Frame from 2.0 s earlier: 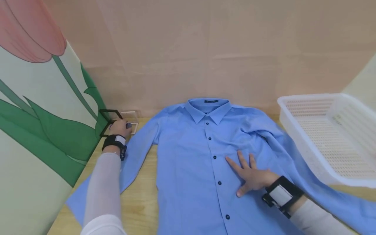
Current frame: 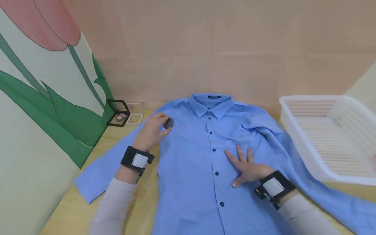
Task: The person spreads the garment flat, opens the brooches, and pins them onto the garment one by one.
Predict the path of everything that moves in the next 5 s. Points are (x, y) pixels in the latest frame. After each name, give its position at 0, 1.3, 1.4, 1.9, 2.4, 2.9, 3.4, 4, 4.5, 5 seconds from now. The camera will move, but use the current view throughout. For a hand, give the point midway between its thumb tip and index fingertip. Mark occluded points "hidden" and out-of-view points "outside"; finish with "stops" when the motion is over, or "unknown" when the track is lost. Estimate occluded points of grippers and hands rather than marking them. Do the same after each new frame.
round grey and yellow brooch: (169, 123) (210, 144) (213, 145) (224, 147) (222, 144) (219, 138) (219, 141) stops
left hand: (181, 124) (223, 142) (227, 144) (237, 148) (232, 145) (224, 143) (222, 146) (224, 149) (223, 148) (225, 144)
right hand: (239, 168) (237, 160) (237, 154) (235, 150) (234, 147) (234, 141) (229, 142) (231, 142) stops

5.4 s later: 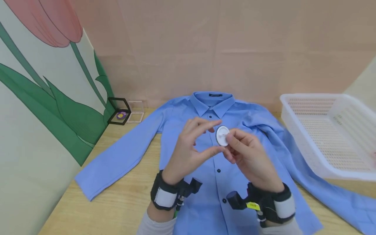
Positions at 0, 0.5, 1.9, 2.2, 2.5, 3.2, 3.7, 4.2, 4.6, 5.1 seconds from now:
round grey and yellow brooch: (223, 136) (217, 135) (185, 116) (188, 117) (188, 115) (190, 118) (192, 117) stops
left hand: (232, 135) (228, 136) (200, 119) (202, 119) (201, 118) (202, 121) (203, 120) stops
right hand: (235, 139) (231, 141) (217, 111) (215, 112) (213, 117) (209, 124) (210, 123) stops

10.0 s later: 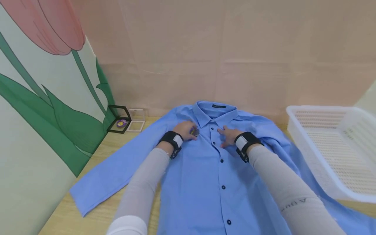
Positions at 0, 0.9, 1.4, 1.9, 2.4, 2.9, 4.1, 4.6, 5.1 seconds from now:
left hand: (206, 134) (186, 132) (199, 135) (199, 139) (194, 138) (192, 137) (193, 155) (179, 146) (164, 134)

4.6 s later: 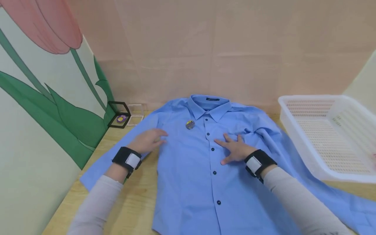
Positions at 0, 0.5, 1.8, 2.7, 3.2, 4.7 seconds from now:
round purple and yellow brooch: (121, 119) (121, 119) (124, 119) (126, 119) (125, 120) (127, 124)
left hand: (177, 139) (162, 128) (133, 118) (132, 122) (131, 124) (137, 126)

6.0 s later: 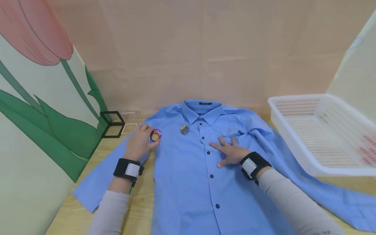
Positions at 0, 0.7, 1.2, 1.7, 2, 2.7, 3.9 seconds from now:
round purple and yellow brooch: (156, 135) (174, 139) (182, 140) (197, 139) (202, 139) (202, 140) (206, 135)
left hand: (167, 135) (185, 139) (195, 139) (209, 138) (215, 139) (214, 139) (217, 137)
right hand: (223, 155) (222, 154) (222, 154) (219, 140) (217, 139) (217, 140) (218, 134)

